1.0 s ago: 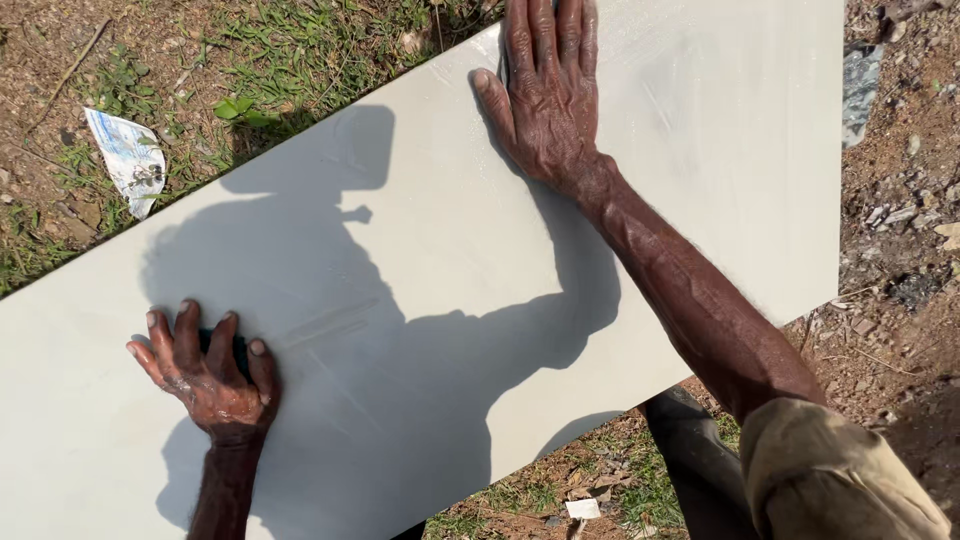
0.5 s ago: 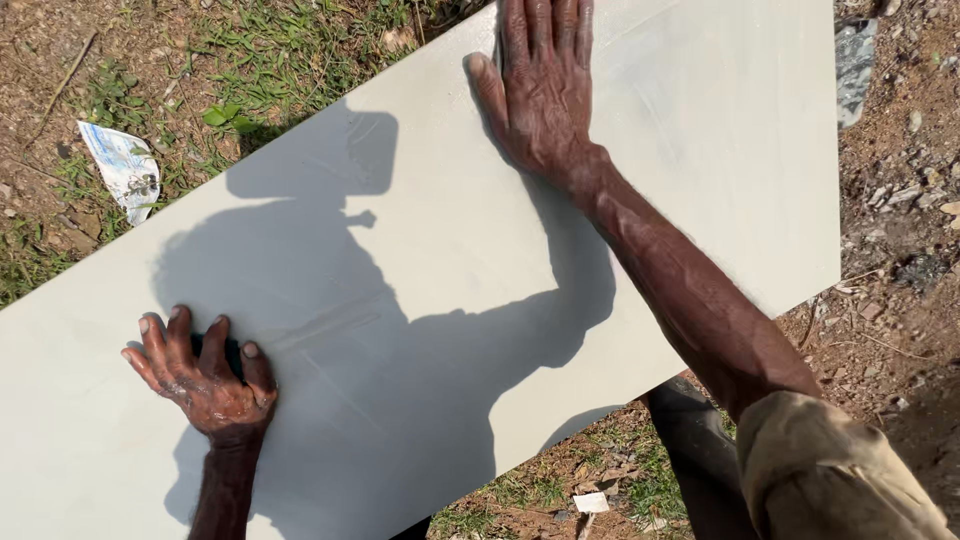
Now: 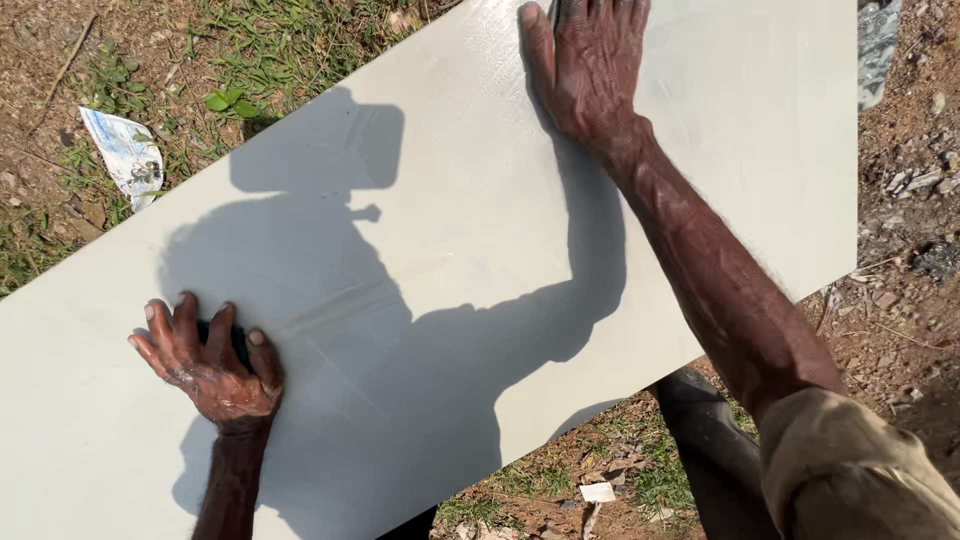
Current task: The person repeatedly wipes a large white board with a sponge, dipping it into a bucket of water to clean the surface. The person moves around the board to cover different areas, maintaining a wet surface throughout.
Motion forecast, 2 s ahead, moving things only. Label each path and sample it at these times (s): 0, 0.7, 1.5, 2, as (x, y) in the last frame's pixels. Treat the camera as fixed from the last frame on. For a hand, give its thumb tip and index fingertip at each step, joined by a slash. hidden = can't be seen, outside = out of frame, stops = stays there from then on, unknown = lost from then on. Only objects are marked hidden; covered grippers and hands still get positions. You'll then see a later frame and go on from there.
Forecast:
thin gray sanding pad: hidden (476, 281) (763, 235) (750, 265)
right hand: (519, 35)/outside (459, 343)/(443, 276) (709, 247)/(765, 219) (705, 276)/(759, 249)

